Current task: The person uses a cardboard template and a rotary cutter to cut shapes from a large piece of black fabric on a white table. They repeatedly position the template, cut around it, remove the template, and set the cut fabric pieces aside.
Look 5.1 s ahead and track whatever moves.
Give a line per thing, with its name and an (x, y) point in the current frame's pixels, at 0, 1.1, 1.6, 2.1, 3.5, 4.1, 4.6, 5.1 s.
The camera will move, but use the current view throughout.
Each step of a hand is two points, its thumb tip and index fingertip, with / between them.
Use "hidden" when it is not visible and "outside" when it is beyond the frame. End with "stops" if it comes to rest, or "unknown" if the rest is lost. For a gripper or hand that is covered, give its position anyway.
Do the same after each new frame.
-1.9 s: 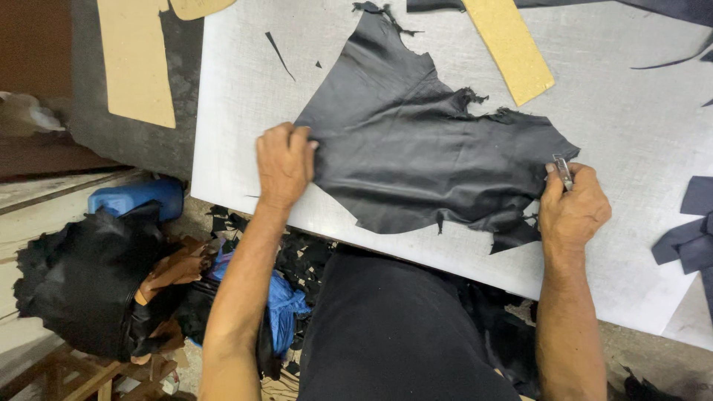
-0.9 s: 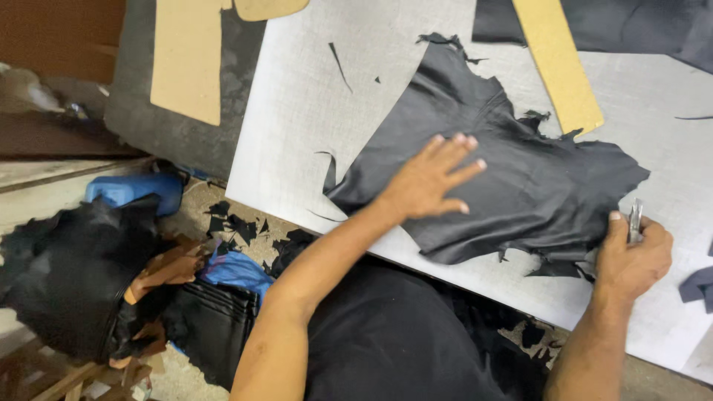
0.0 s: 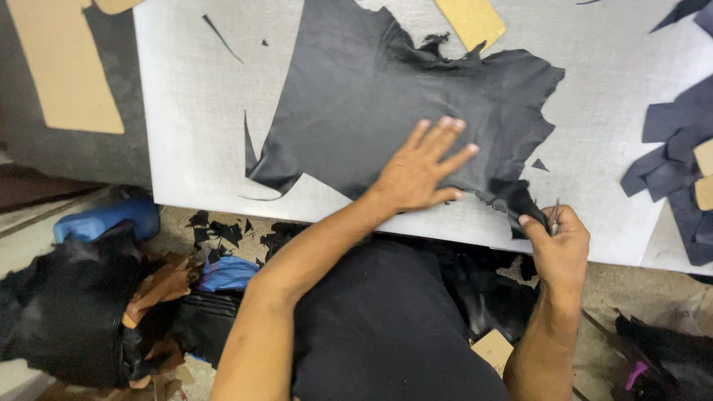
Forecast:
large black leather hide: (401, 111) (446, 109) (429, 102) (410, 120) (413, 93) (424, 79) stops
metal utility knife: (555, 217) (592, 131) stops
rectangular cardboard template: hidden hidden hidden hidden hidden (490, 127) (393, 115) (411, 134)
left hand: (464, 200)/(476, 146) (295, 144)/(281, 124) (333, 92)/(321, 53) (387, 137)/(372, 79) (329, 89)/(316, 45) (300, 152)/(288, 113) (313, 156)/(313, 130) (308, 145)/(315, 128)
right hand: (528, 215)/(538, 219) (556, 147)/(576, 133) (539, 92)/(553, 96) (551, 58)/(567, 60) (530, 228)/(531, 225) (557, 164)/(558, 159) (496, 135)/(505, 127) (460, 208)/(465, 198)

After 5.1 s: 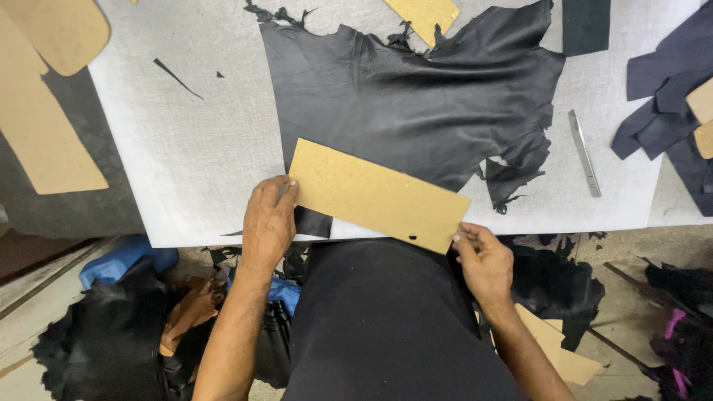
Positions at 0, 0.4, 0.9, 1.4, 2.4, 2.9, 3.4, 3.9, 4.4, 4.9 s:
large black leather hide: (412, 117) (412, 117) (412, 117) (407, 152) (419, 130) (426, 121) stops
rectangular cardboard template: (379, 196) (380, 160) (469, 163) (677, 15) stops
notched cardboard template: (42, 117) (42, 117) (42, 117) (42, 117) (42, 117) (42, 117) (42, 117) (71, 130) (44, 95) (395, 207)
left hand: (289, 198)/(293, 180) (297, 199)/(295, 178) (346, 211)/(333, 180) (376, 172)/(379, 127) (478, 250)/(503, 198) (347, 141)/(331, 93) (259, 131)/(253, 101) (116, 187)/(72, 184) (79, 206)/(78, 208) (309, 221)/(320, 212)
right hand: (458, 238)/(464, 225) (475, 183)/(475, 170) (530, 179)/(534, 178) (408, 225)/(416, 194) (443, 98)/(461, 45) (445, 101)/(473, 33) (446, 138)/(478, 88) (401, 257)/(406, 242) (449, 256)/(455, 242) (470, 218)/(489, 186)

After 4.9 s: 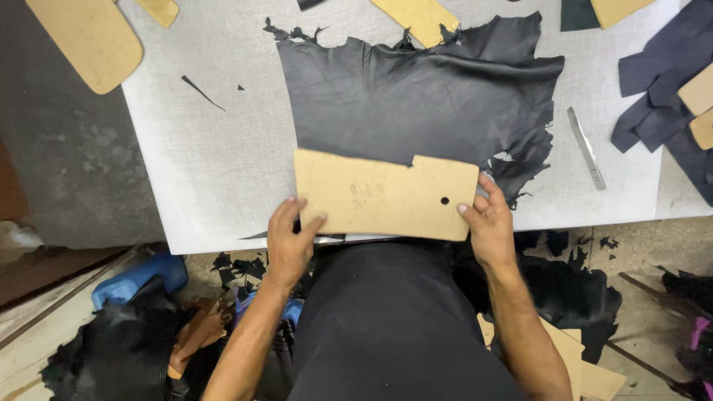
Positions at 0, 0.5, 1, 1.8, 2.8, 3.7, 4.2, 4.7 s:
notched cardboard template: (385, 195) (373, 164) (375, 161) (396, 173) (372, 166) (365, 169) (372, 165) (384, 180)
left hand: (311, 226)/(321, 216) (313, 203)/(308, 181) (323, 203)/(313, 183) (454, 212)/(451, 169) (452, 211)/(440, 169) (315, 220)/(302, 197) (318, 216)/(307, 194) (321, 217)/(308, 195)
right hand: (461, 207)/(475, 176) (454, 173)/(471, 142) (495, 186)/(498, 179) (490, 199)/(505, 196) (477, 220)/(492, 212) (465, 221)/(471, 207) (476, 204)/(471, 192) (500, 194)/(501, 181)

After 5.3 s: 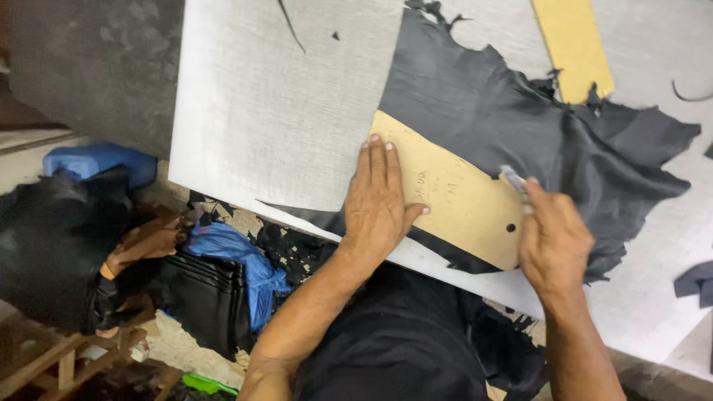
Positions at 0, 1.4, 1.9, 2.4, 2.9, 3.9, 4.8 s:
metal utility knife: (515, 182) (564, 166) (547, 158) (599, 225) (571, 233) (356, 184) hidden
notched cardboard template: (451, 192) (473, 179) (479, 173) (491, 202) (479, 218) (443, 211) (452, 180)
left hand: (429, 210)/(389, 145) (430, 225)/(379, 139) (490, 228)/(514, 185) (498, 243)/(542, 205) (508, 252)/(558, 215) (427, 171)/(429, 169) (392, 157)/(460, 158)
right hand: (536, 207)/(532, 185) (550, 185)/(527, 169) (562, 176)/(551, 155) (614, 247)/(606, 225) (551, 252)/(564, 237) (354, 183)/(361, 168) (383, 231)/(374, 206)

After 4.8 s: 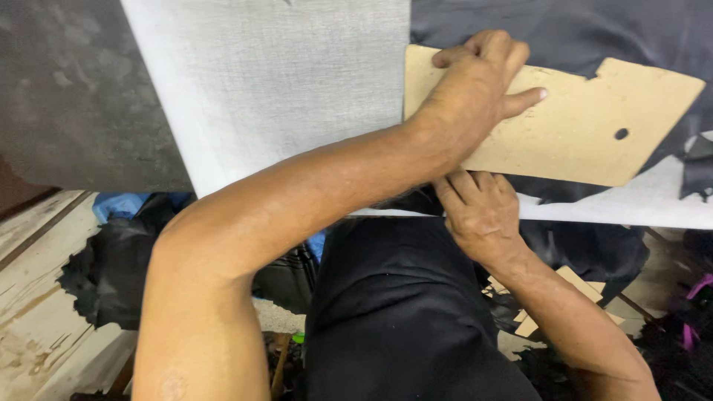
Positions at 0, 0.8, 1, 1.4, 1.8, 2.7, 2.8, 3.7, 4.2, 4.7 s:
large black leather hide: (590, 28) (590, 28) (590, 28) (590, 28) (613, 37) (648, 52) (649, 47) (698, 108) outside outside
metal utility knife: hidden (586, 213) (593, 202) (576, 221) (609, 229) (580, 181) (540, 205) (563, 312) outside outside
notched cardboard template: (546, 120) (583, 70) outside (329, 24) stops
notched black leather panel: hidden (554, 134) (554, 134) (582, 144) (655, 142) (613, 154) (573, 165) (518, 259) (664, 261) hidden
left hand: (441, 104)/(536, 79) (361, 132)/(379, 108) (213, 38)/outside (540, 164)/(570, 137) (633, 121)/(642, 87) (633, 93)/(629, 47) (629, 94)/(625, 49) (615, 52)/(631, 50) (625, 301)/(694, 202) (402, 143)/(396, 126)
right hand: (449, 198)/(433, 171) (580, 210)/(601, 204) (586, 192)/(605, 193) (590, 199)/(607, 211) (626, 209)/(630, 206) (607, 178)/(613, 169) (569, 204)/(573, 205) (588, 308)/(579, 302) (693, 275)/(681, 266) outside

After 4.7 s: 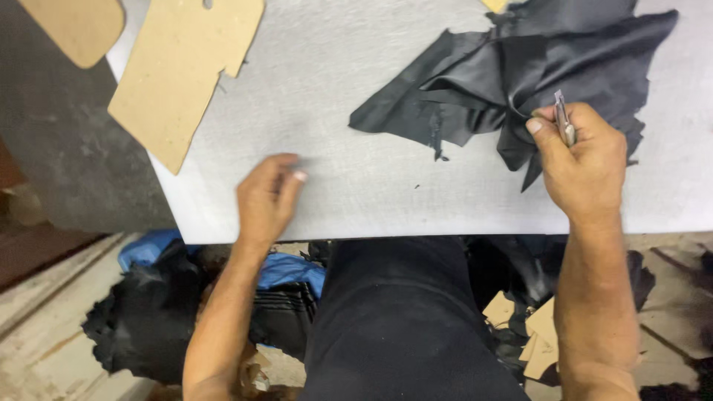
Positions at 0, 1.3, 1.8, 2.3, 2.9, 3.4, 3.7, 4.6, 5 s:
large black leather hide: (529, 78) (442, 80) (437, 111) (421, 130) (408, 154) (405, 138) (394, 117) stops
metal utility knife: (564, 118) (597, 147) (631, 137) (640, 137) (551, 126) (536, 57) outside (587, 25) (493, 72)
long narrow cardboard template: hidden outside outside outside outside outside outside (352, 51) (329, 145)
left hand: (307, 181)/(303, 169) (305, 83)/(311, 90) (318, 177)/(299, 170) (497, 173)/(506, 116) (473, 214)/(508, 157) (313, 179)/(276, 149) (303, 162)/(276, 140) (256, 170)/(247, 150) (302, 190)/(291, 175)
right hand: (527, 119)/(535, 120) (574, 153)/(592, 154) (584, 150)/(620, 143) (590, 154)/(597, 144) (540, 132)/(548, 128) (524, 68)/(545, 48) (503, 12)/outside (538, 56)/(539, 39) (482, 91)/(485, 70)

